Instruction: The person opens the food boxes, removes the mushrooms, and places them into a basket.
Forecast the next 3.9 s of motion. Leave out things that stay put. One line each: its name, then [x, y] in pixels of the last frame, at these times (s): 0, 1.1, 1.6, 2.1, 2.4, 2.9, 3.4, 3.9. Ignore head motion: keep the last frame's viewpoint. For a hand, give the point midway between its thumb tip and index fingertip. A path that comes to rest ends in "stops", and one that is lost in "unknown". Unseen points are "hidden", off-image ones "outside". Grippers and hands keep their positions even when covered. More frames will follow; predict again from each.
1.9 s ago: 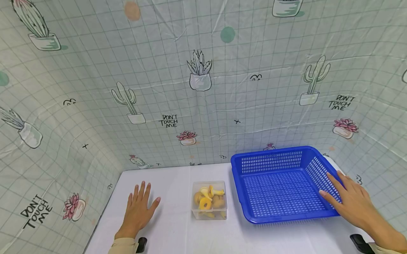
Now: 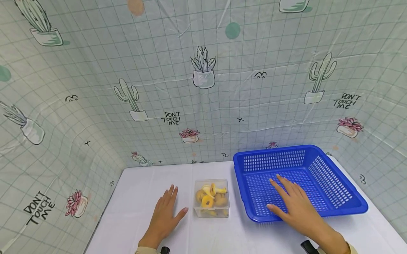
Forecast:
left hand: [185, 196] [200, 198] [202, 200] stops
right hand: [268, 191] [234, 200] [222, 202] [212, 206] stops

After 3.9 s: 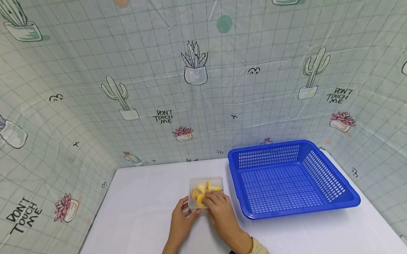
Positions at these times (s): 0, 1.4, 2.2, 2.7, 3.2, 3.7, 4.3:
left hand: [198, 201] [198, 202] [198, 202] [198, 204] [195, 199] [193, 195] [193, 195]
right hand: [206, 203] [206, 201] [208, 199] [208, 198] [207, 193] [212, 181] [219, 170]

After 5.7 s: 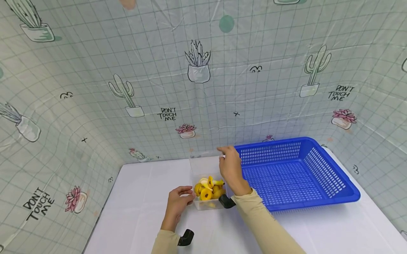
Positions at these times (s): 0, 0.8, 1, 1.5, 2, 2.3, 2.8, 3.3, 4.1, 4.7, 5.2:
yellow trumpet-shaped mushroom: [206, 193] [206, 193] [206, 193] [206, 193] [206, 193] [205, 194] [205, 194] [205, 194] [208, 188] [221, 180] [236, 178]
right hand: [220, 152] [218, 152] [217, 156] [210, 181] [207, 190] [206, 191] [207, 190] [207, 189] [212, 187] [228, 183] [241, 181]

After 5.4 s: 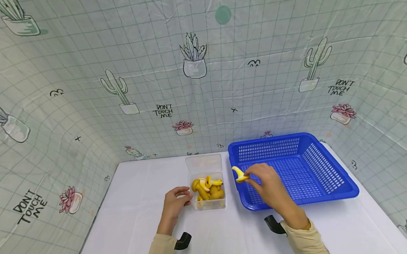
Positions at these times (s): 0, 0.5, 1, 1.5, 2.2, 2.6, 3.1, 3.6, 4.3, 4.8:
yellow trumpet-shaped mushroom: [240, 175] [256, 171] [271, 165] [279, 171] [287, 178] stops
right hand: [246, 178] [262, 176] [276, 169] [283, 164] [237, 178] [216, 181] [201, 184] stops

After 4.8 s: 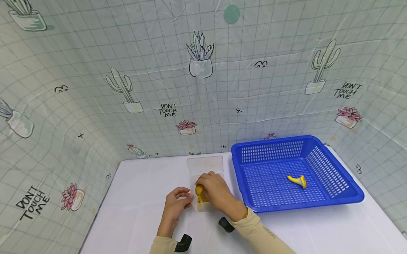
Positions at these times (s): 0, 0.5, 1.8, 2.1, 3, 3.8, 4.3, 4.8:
tan thick-stemmed mushroom: [202, 193] [205, 188] [257, 178] [266, 180] hidden [264, 200] stops
right hand: [202, 186] [206, 180] [259, 168] [265, 166] [230, 182] [218, 193] [217, 195] [214, 196]

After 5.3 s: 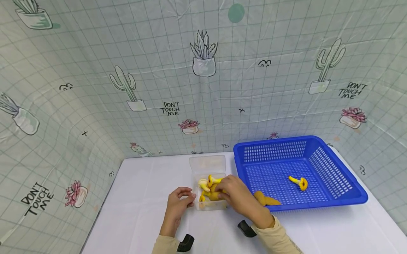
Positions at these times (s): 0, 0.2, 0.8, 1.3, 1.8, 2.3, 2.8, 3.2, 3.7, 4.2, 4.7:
tan thick-stemmed mushroom: [216, 193] [215, 193] [214, 192] [220, 188] [245, 178] [268, 169] [279, 175] [287, 181] stops
right hand: [218, 192] [218, 191] [218, 192] [228, 190] [251, 182] [273, 174] [259, 178] [239, 183] [222, 183] [214, 182] [214, 183]

